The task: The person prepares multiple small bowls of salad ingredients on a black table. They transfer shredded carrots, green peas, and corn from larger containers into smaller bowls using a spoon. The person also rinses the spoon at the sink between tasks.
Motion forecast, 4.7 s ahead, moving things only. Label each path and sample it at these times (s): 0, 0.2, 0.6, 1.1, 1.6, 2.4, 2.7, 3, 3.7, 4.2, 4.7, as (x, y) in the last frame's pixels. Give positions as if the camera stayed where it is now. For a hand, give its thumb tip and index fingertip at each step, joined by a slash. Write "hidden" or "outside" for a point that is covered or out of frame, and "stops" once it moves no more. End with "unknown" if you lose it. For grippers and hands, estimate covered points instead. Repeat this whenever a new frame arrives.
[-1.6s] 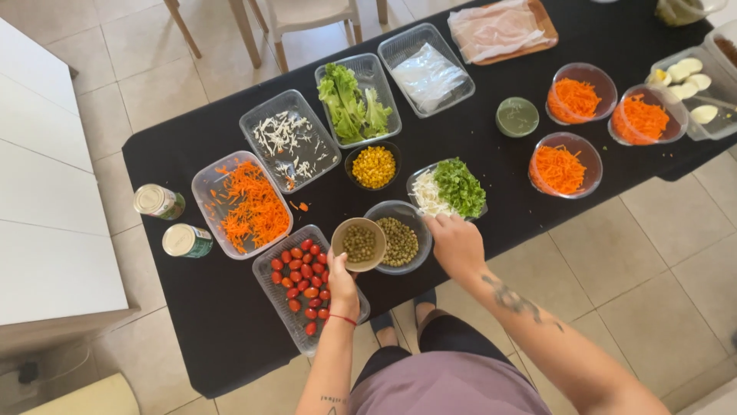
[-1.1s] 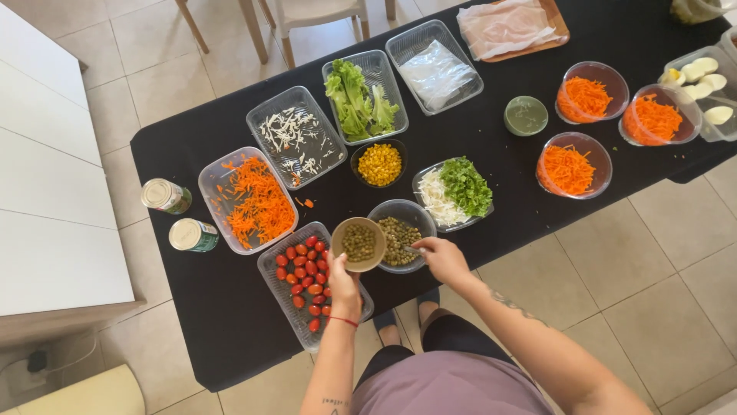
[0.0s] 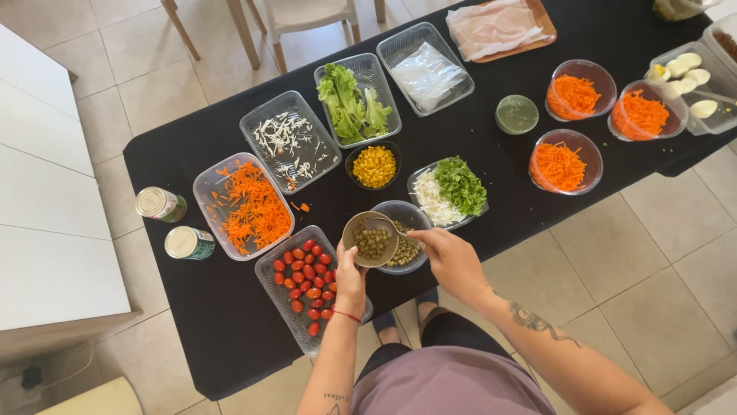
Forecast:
small brown paper cup: (370, 239) (370, 239) (388, 233) (570, 191) (617, 147) (624, 131) (623, 123) (625, 140) (517, 215) (354, 291) (347, 249)
metal spoon: (391, 228) (397, 225) (414, 238) (411, 239) (411, 239) (411, 239) (411, 239) (411, 239) (411, 239) (403, 237) (416, 190)
left hand: (354, 247)/(349, 232) (354, 246)/(348, 231) (372, 238)/(365, 220) (546, 192)/(540, 178) (550, 207)/(528, 203) (553, 221)/(551, 219) (555, 222)/(555, 221) (552, 225)/(552, 224) (492, 225)/(486, 211) (329, 305)/(331, 288) (319, 256)/(327, 244)
right hand: (426, 245)/(408, 235) (436, 241)/(415, 230) (430, 227)/(426, 224) (608, 180)/(579, 167) (632, 143)/(616, 129) (633, 130)/(619, 116) (626, 127)/(616, 108) (628, 151)/(616, 128) (547, 197)/(524, 191) (424, 248)/(431, 243) (461, 194)/(439, 186)

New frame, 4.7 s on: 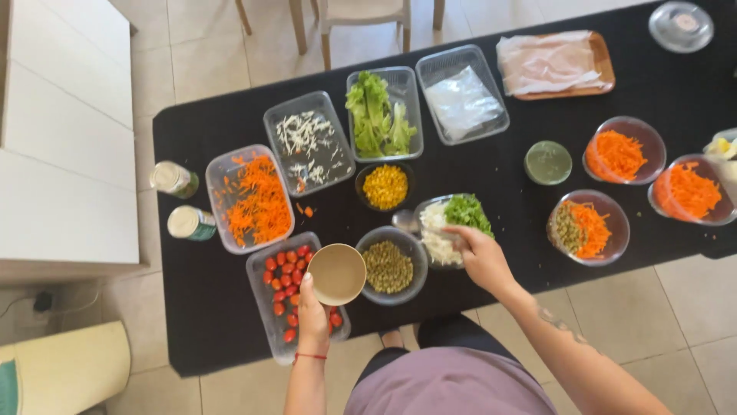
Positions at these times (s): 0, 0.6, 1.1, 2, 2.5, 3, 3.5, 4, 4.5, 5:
small brown paper cup: (336, 274) (386, 213) (362, 212) (352, 196) (371, 208) (344, 203) (351, 196) (354, 193) (328, 220) (347, 205)
metal spoon: (421, 227) (408, 188) (408, 185) (397, 162) (402, 195) (404, 189) (402, 176) (392, 169) (394, 193) (405, 184)
left hand: (306, 277)/(318, 263) (362, 198)/(363, 193) (335, 206)/(344, 198) (325, 194)/(332, 185) (343, 207)/(348, 204) (318, 205)/(324, 196) (325, 198)/(330, 189) (328, 195)/(334, 186) (299, 227)/(305, 216) (322, 209)/(327, 200)
right hand: (465, 246)/(444, 231) (421, 196)/(414, 187) (420, 185)/(412, 179) (429, 180)/(412, 163) (411, 194)/(404, 191) (416, 187)/(407, 183) (421, 179)/(409, 172) (428, 186)/(407, 169) (413, 202)/(401, 196) (426, 193)/(412, 182)

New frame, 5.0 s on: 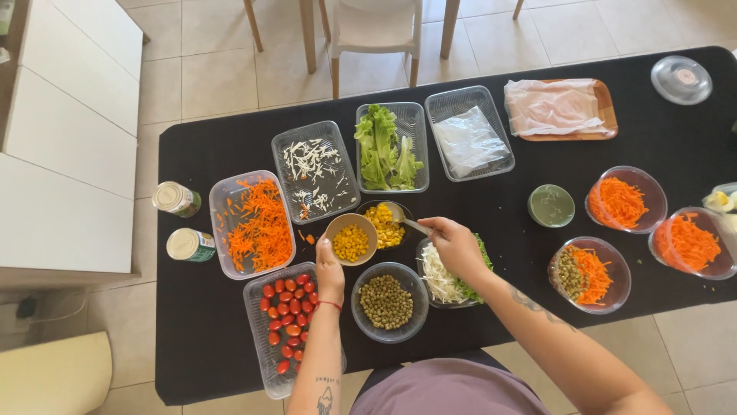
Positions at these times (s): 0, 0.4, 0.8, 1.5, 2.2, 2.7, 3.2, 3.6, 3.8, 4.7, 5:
small brown paper cup: (350, 239) (358, 234) (399, 262) (691, 308) (588, 271) (581, 273) (576, 268) (579, 267) (580, 264) (596, 281) (589, 278)
metal spoon: (410, 222) (398, 207) (401, 221) (405, 245) stops
clear round salad bowl with shredded carrots: (588, 274) (588, 274) (588, 274) (589, 270) (557, 268) stops
left hand: (324, 242)/(330, 231) (332, 236)/(338, 225) (385, 251)/(391, 241) (552, 260)/(546, 259) (546, 309)/(540, 317) (530, 315)/(525, 322) (523, 314)/(519, 318) (536, 302)/(532, 307) (543, 288)/(538, 284) (545, 249)/(554, 248) (570, 279)/(572, 269)
right hand: (431, 237)/(417, 224) (431, 242)/(416, 222) (450, 264)/(442, 242) outside (640, 272)/(630, 250) (610, 271)/(605, 255) (596, 269)/(594, 250) (596, 270)/(600, 248) (596, 269)/(605, 244) (647, 286)/(650, 267) (644, 281)/(642, 261)

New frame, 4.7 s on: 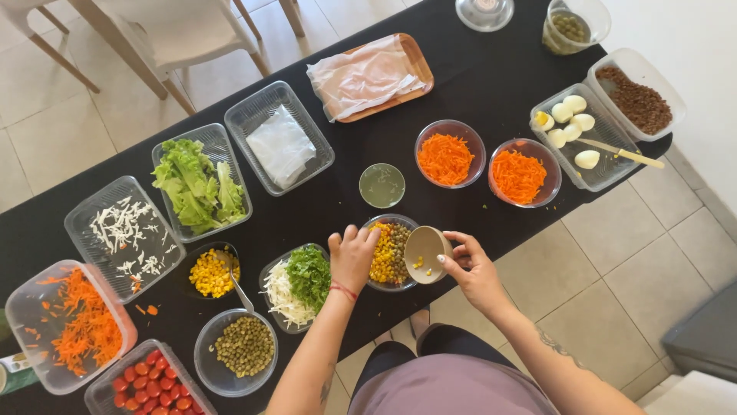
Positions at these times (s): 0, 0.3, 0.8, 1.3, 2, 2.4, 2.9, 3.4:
small brown paper cup: (427, 254) (419, 253) (395, 246) (391, 247) (467, 236) (460, 229) stops
left hand: (368, 241)/(376, 237) (387, 269)/(387, 258) (381, 273)/(380, 270) (388, 261)/(382, 255) (359, 257)/(362, 252) (356, 264)/(352, 261) (431, 243)/(435, 225) (372, 120)/(368, 101)
right hand: (441, 258)/(448, 234) (435, 256)/(438, 232) (402, 264)/(402, 233) (401, 263)/(404, 232) (490, 242)/(490, 234) (482, 253)/(483, 253) (440, 216)/(425, 207) (466, 108)/(448, 100)

